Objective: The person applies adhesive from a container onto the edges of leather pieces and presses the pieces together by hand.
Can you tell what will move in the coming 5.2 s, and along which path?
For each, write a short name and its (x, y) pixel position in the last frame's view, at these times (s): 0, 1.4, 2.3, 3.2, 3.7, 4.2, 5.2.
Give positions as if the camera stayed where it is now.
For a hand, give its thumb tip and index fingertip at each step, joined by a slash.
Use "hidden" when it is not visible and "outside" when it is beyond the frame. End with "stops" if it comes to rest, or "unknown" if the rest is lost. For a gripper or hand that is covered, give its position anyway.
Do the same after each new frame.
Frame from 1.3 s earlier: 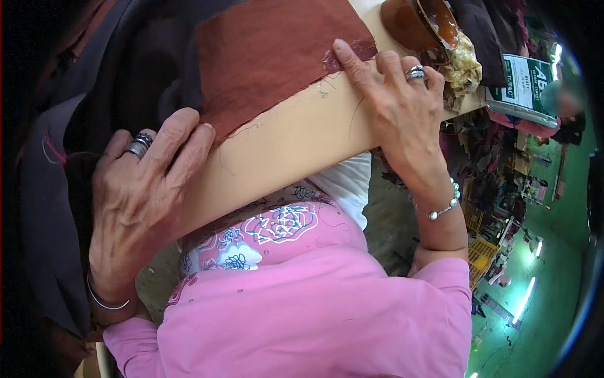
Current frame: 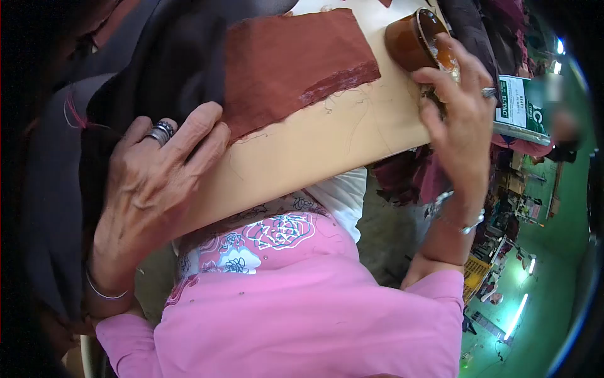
dark grey fabric piece with rust-brown panel: (222, 71) (190, 92) (174, 110) (163, 99) (75, 218) (48, 121) (42, 230)
left hand: (185, 160)/(216, 124) (179, 181)/(200, 137) (172, 192)/(180, 165) (170, 198)/(179, 176) (196, 219)/(220, 169) unknown
right hand: (435, 101)/(419, 70) (337, 118)/(305, 83) (258, 156)/(217, 134) (365, 99)/(345, 65) unknown

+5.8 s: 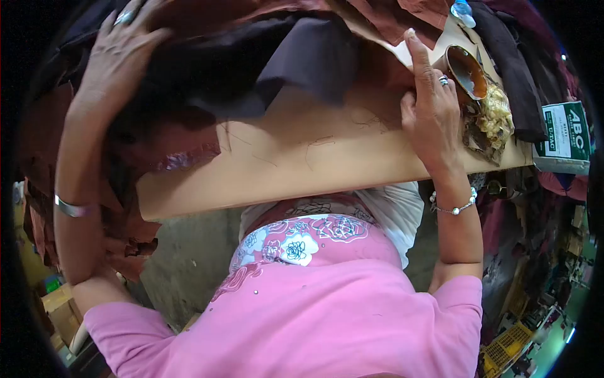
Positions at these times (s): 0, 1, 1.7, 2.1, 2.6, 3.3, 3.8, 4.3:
rust-brown fabric piece with dark lining: (255, 52) (281, 80) (281, 90) (285, 86) stops
left hand: (143, 34)/(171, 13) (266, 123)/(302, 104) (279, 144)/(316, 123) (268, 153)/(310, 114) (267, 167)/(322, 118) (266, 162)/(315, 119) (270, 143)/(313, 120) (265, 173)/(309, 122)
right hand: (418, 94)/(406, 35) (420, 97)/(392, 65) (470, 99)/(460, 61) (457, 107)/(463, 74) (468, 130)/(457, 104) (418, 134)/(418, 108) (416, 136)/(404, 107) (399, 136)/(373, 106)

